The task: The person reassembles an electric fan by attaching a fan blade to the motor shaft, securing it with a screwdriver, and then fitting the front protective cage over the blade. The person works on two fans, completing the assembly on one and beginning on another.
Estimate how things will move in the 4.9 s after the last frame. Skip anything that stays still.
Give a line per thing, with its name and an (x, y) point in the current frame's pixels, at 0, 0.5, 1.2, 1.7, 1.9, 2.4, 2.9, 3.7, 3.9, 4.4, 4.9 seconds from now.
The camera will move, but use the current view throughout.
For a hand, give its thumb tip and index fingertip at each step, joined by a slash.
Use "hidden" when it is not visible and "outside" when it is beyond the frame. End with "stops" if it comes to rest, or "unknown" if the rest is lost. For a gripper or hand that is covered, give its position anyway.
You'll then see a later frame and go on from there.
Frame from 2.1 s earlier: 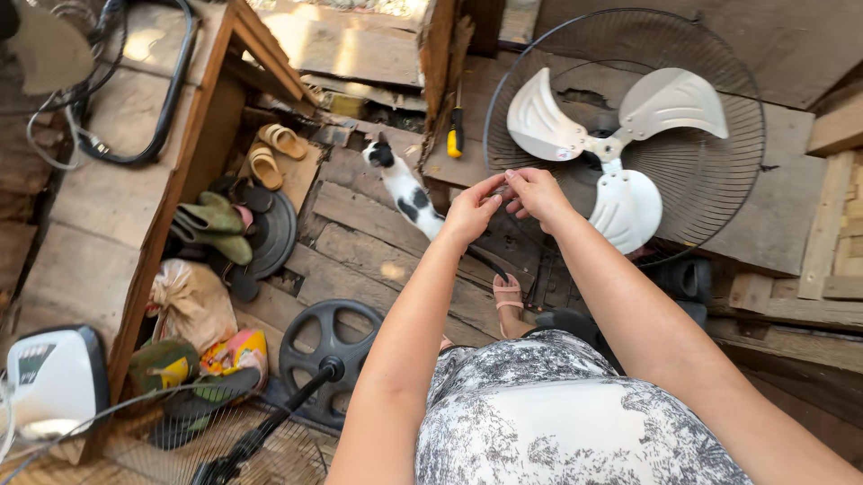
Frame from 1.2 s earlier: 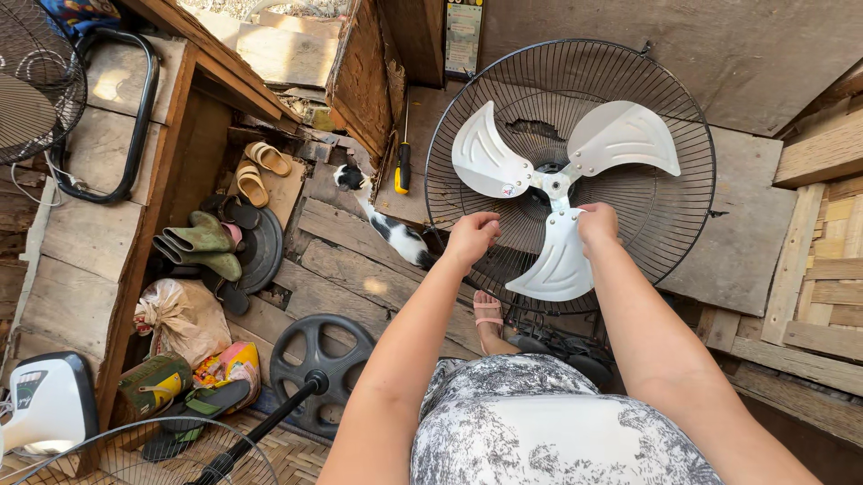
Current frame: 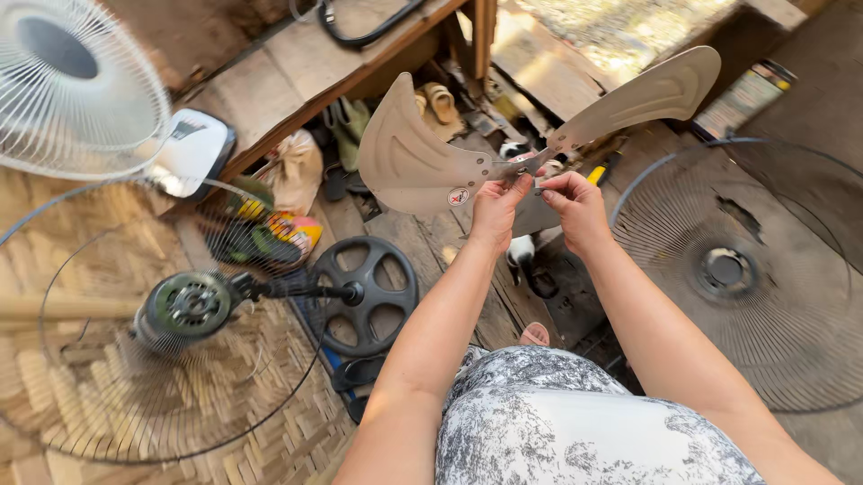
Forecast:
three-bladed metal fan blade: (523, 166) (301, 220) (460, 150) (535, 117) (527, 125) (460, 131) (288, 211) (226, 284) (230, 284) (228, 289) (247, 285)
yellow and black screwdriver: (605, 166) (605, 166) (605, 166) (610, 174) (612, 177) (510, 131) (303, 176) (166, 211) (148, 218) (33, 261) (120, 203)
black pedestal fan with rear cage: (186, 309) (186, 309) (186, 309) (186, 309) (186, 309) (186, 309) (186, 309) (186, 309) (186, 309) (238, 292) (243, 295)
left hand: (528, 174)/(532, 159) (331, 211)/(340, 206) (468, 167)/(475, 166) (525, 147)/(529, 145) (516, 153)/(521, 151) (464, 150)/(471, 148) (317, 206)/(330, 201) (259, 288)/(258, 288) (264, 290)/(261, 292) (259, 289)/(256, 289) (276, 282)/(253, 298)
right hand: (543, 194)/(546, 187) (354, 216)/(350, 207) (510, 155)/(505, 154) (580, 204)/(591, 186) (579, 210)/(587, 189) (504, 145)/(507, 118) (303, 191)/(294, 167) (180, 232)/(151, 219) (170, 235)/(128, 232) (65, 267)/(16, 261) (106, 264)/(72, 262)

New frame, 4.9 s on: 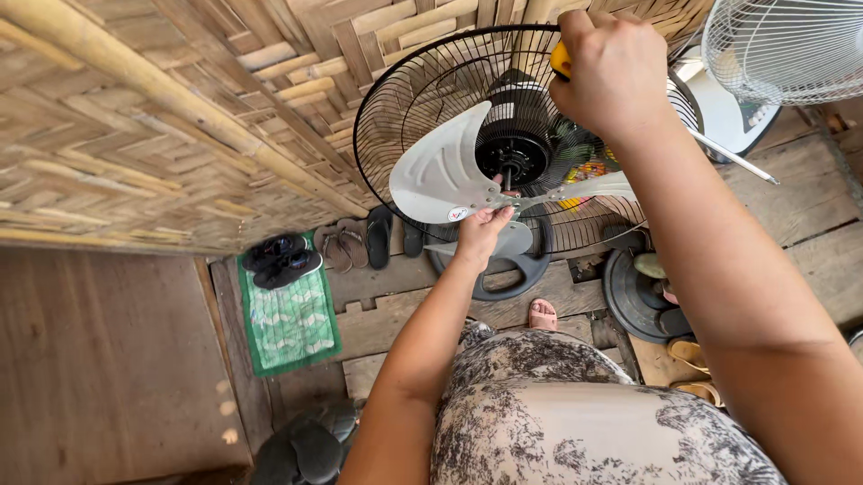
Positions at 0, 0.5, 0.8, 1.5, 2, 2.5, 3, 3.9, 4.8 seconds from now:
three-bladed metal fan blade: (510, 202) (506, 220) (503, 221) (511, 218) (509, 215) (512, 215) (514, 215) (513, 210) (512, 198)
yellow and black screwdriver: (647, 110) (736, 147) (738, 138) (754, 125) (763, 123) (762, 127) (760, 124) (755, 107) (693, 76)
black pedestal fan with rear cage: (514, 141) (526, 153) (524, 150) (530, 150) (530, 146) (529, 148) (528, 146) (527, 143) (519, 133)
left hand: (511, 210)/(500, 179) (504, 224)/(503, 218) (488, 206)/(491, 221) (511, 196)/(503, 200) (506, 193)/(504, 195) (509, 194)/(507, 195) (509, 192)/(509, 194) (514, 214)/(507, 199) (513, 207)/(508, 194)
right hand: (571, 75)/(582, 44) (597, 112)/(609, 60) (596, 109)/(608, 61) (607, 101)/(614, 46) (615, 100)/(621, 43) (608, 106)/(622, 36) (606, 107)/(622, 33) (606, 98)/(617, 24) (600, 79)/(605, 22)

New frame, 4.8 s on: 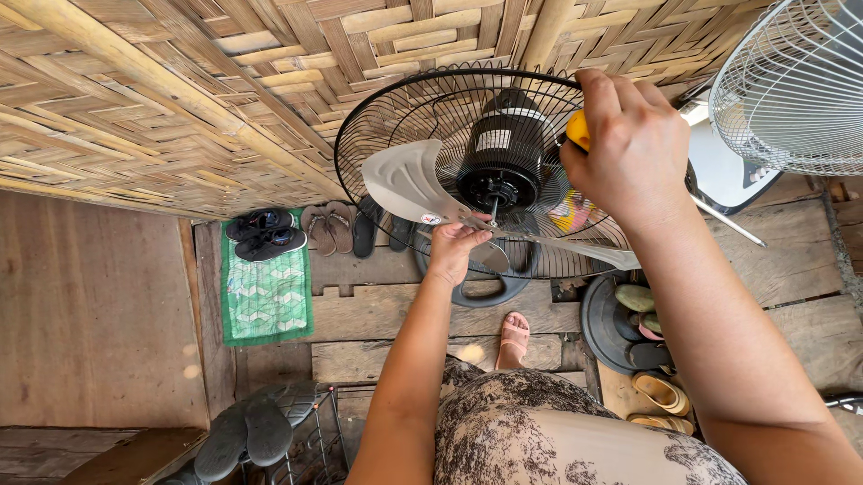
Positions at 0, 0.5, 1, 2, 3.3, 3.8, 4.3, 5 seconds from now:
three-bladed metal fan blade: (489, 226) (490, 227) (490, 225) (487, 229) (516, 246) (517, 241) (516, 235) (520, 233)
yellow and black screwdriver: (654, 172) (642, 174) (647, 177) (637, 213) (703, 230) (706, 226) (707, 219) (735, 243)
black pedestal fan with rear cage: (502, 166) (499, 167) (504, 170) (495, 183) (560, 212) (553, 204) (557, 196) (551, 212)
left hand: (489, 235)/(486, 221) (488, 232)/(486, 220) (488, 229)/(484, 215) (488, 234)/(484, 229) (518, 253)/(514, 245) (518, 248)/(514, 242) (517, 244)/(512, 234) (520, 240)/(516, 224)
right hand: (580, 137)/(590, 82) (579, 134)/(585, 82) (568, 132)/(585, 83) (567, 171)/(579, 122) (682, 223)/(708, 187) (685, 216)/(712, 182) (688, 210)/(714, 176) (714, 203)/(756, 152)

